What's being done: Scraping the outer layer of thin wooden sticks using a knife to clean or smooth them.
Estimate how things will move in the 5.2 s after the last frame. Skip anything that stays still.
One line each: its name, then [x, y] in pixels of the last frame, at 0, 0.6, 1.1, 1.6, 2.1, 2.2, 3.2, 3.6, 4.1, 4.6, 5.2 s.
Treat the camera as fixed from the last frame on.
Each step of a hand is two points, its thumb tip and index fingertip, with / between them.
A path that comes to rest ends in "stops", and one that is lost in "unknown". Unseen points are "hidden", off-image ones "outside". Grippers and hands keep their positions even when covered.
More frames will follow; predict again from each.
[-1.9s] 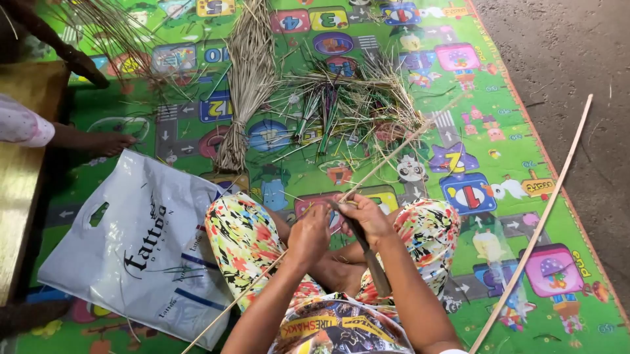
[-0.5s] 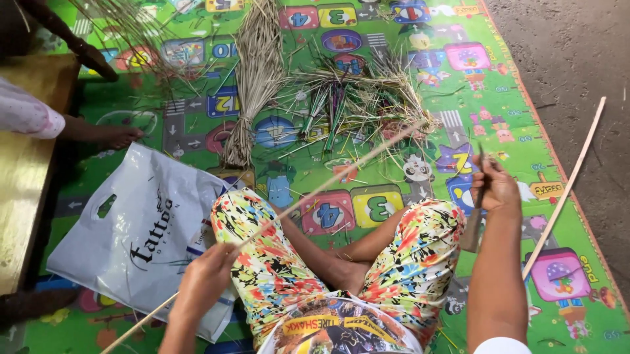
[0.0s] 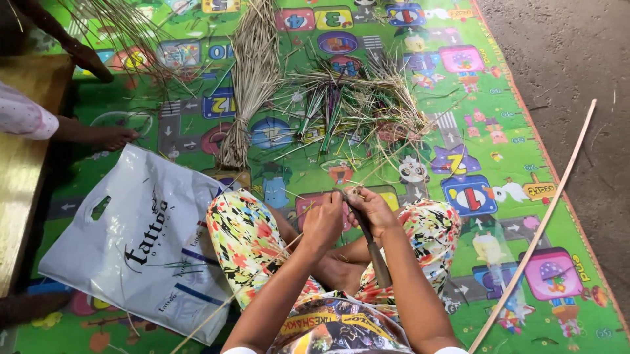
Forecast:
thin flexible wooden strip: [305, 234] [314, 230] [270, 254] [280, 232] [332, 225] [341, 219] [320, 266] [278, 172] [309, 242] [342, 226] [312, 246]
dark-bladed knife: [370, 241] [399, 223] [454, 202] [408, 228] [373, 255] [370, 258] [517, 204] [429, 226] [385, 241] [376, 256] [410, 238]
left hand: [334, 213]/[337, 205] [308, 243]/[312, 236] [248, 270]/[245, 275] [279, 235]/[285, 236] [335, 223]/[335, 226] [339, 224]/[337, 223] [307, 274]/[304, 278] [275, 187]/[277, 181] [328, 233]/[325, 234] [346, 223]/[346, 225] [305, 252]/[305, 252]
right hand: [347, 198]/[348, 193] [387, 179]/[388, 180] [450, 160]/[445, 155] [400, 181]/[403, 179] [350, 215]/[351, 202] [344, 222]/[346, 206] [527, 154]/[523, 150] [429, 181]/[430, 177] [379, 202]/[382, 202] [357, 214]/[358, 207] [398, 200]/[398, 191]

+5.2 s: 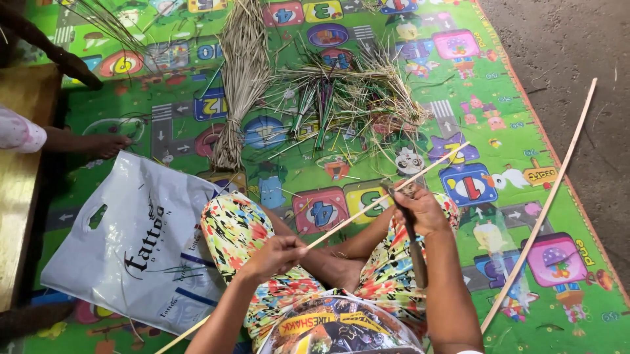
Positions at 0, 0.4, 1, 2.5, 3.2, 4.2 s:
thin flexible wooden strip: [310, 246] [284, 254] [281, 235] [274, 257] [284, 107] [217, 215]
dark-bladed knife: [409, 232] [443, 217] [396, 236] [430, 205] [360, 209] [358, 208]
left hand: [304, 252]/[304, 252] [269, 263]/[265, 273] [293, 231]/[294, 232] [261, 268]/[262, 277] [210, 147]/[197, 135] [226, 215]/[234, 210]
right hand: [396, 194]/[396, 185] [437, 174]/[431, 173] [378, 187]/[376, 178] [422, 163]/[421, 154] [378, 184]/[370, 185] [419, 160]/[415, 156]

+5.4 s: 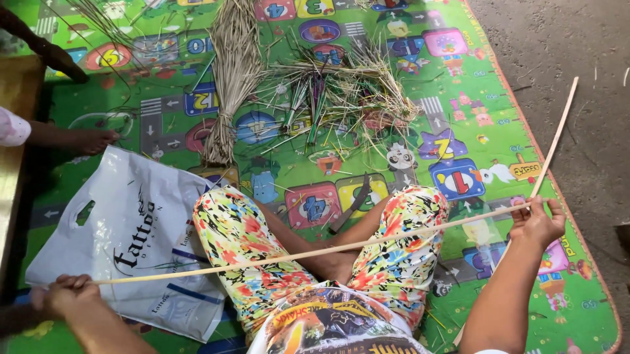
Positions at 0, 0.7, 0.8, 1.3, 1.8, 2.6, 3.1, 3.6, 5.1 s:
thin flexible wooden strip: [300, 256] [305, 313] [309, 315] [320, 320] [326, 340] [319, 336] [322, 346] stops
left hand: [39, 293]/[54, 287] [138, 160]/[127, 145] [161, 147]/[151, 132] [227, 127]/[224, 110] [266, 145]/[265, 132] [280, 141]/[278, 133] [289, 147]/[288, 143] [299, 158]/[299, 150] [307, 190]/[314, 183]
right hand: [537, 196]/[551, 198] [454, 141]/[458, 120] [442, 137]/[445, 115] [405, 115]/[409, 103] [363, 139]/[353, 126] [357, 126]/[352, 109] [332, 160]/[317, 146] [327, 174]/[308, 164] [325, 186]/[324, 185]

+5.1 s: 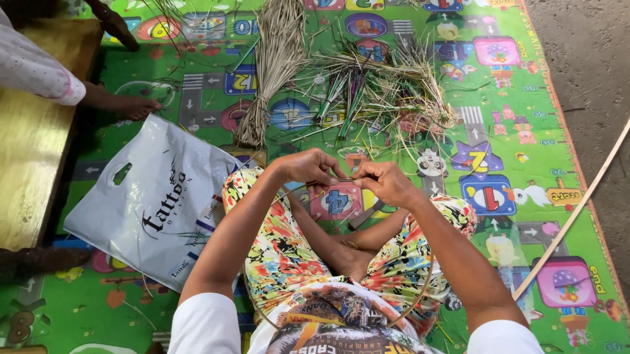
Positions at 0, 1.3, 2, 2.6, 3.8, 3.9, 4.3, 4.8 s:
thin flexible wooden strip: [335, 343] [352, 248] [363, 250] [359, 249] [357, 247] [363, 217] [371, 43] [376, 65]
left hand: [337, 185]/[344, 179] [338, 215]/[367, 217] [380, 222]/[371, 225] [371, 230]/[370, 243] [372, 207]/[376, 216] [357, 173]/[370, 177] [290, 130]/[295, 121] [299, 143]/[303, 133]
right hand: [355, 183]/[353, 182] [376, 216]/[368, 214] [392, 221]/[406, 237] [379, 230]/[396, 243] [400, 201]/[401, 218] [480, 160]/[462, 160] [449, 164]/[430, 168] [454, 160]/[445, 169]

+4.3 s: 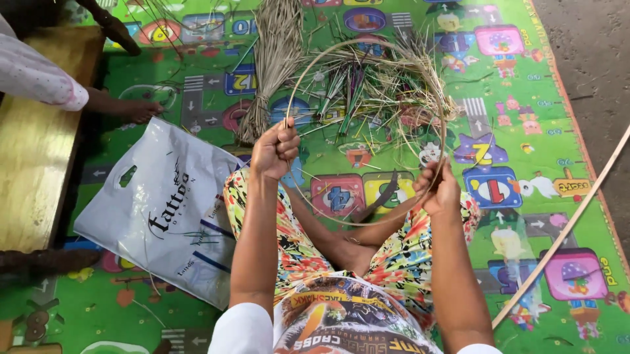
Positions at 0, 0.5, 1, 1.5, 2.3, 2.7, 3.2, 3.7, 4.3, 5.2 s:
thin flexible wooden strip: [366, 40] [372, 62] [368, 63] [313, 32] [330, 95] [427, 70] [393, 77] [424, 133] [370, 174] [276, 226]
left hand: [288, 130]/[293, 120] [298, 142]/[302, 132] [294, 139]/[297, 131] [368, 198]/[372, 188] [371, 188]/[378, 183] [329, 157]/[342, 156] [300, 144]/[301, 134] [318, 155]/[323, 153] [154, 197]/[151, 191] [311, 208]/[311, 203]
right hand: [450, 159]/[431, 164] [455, 155]/[445, 164] [448, 158]/[437, 167] [458, 140]/[429, 139] [455, 138]/[444, 132] [428, 147]/[428, 140] [434, 142]/[425, 143] [441, 142]/[430, 142] [472, 153]/[472, 153] [430, 151]/[420, 158]

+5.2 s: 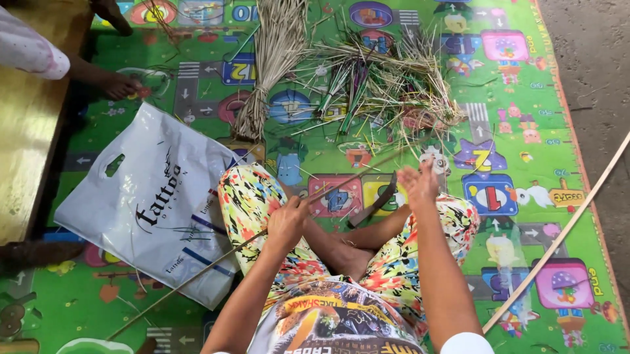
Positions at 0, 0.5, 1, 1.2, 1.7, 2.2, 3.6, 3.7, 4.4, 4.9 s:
thin flexible wooden strip: [271, 229] [296, 210] [299, 212] [308, 205] [342, 192] [387, 175] [386, 185] [378, 191] [378, 183] [367, 193]
dark-bladed knife: [377, 204] [374, 205] [380, 206] [381, 193] [396, 209] [392, 223] [417, 224] [426, 220] [380, 238] [412, 228]
left hand: [308, 211]/[308, 205] [312, 211]/[309, 202] [313, 213]/[308, 205] [314, 211]/[309, 204] [325, 207]/[326, 210] [338, 212]/[341, 217] [306, 227]/[306, 232] [291, 233]/[293, 239] [352, 199]/[351, 203] [309, 224]/[316, 223]
right hand: [432, 157]/[421, 163] [379, 193]/[396, 177] [389, 191]/[415, 180] [404, 179]/[406, 180] [401, 188]/[390, 191] [393, 182]/[392, 167] [416, 178]/[419, 166] [426, 173]/[428, 162] [365, 199]/[367, 183] [408, 183]/[410, 170]

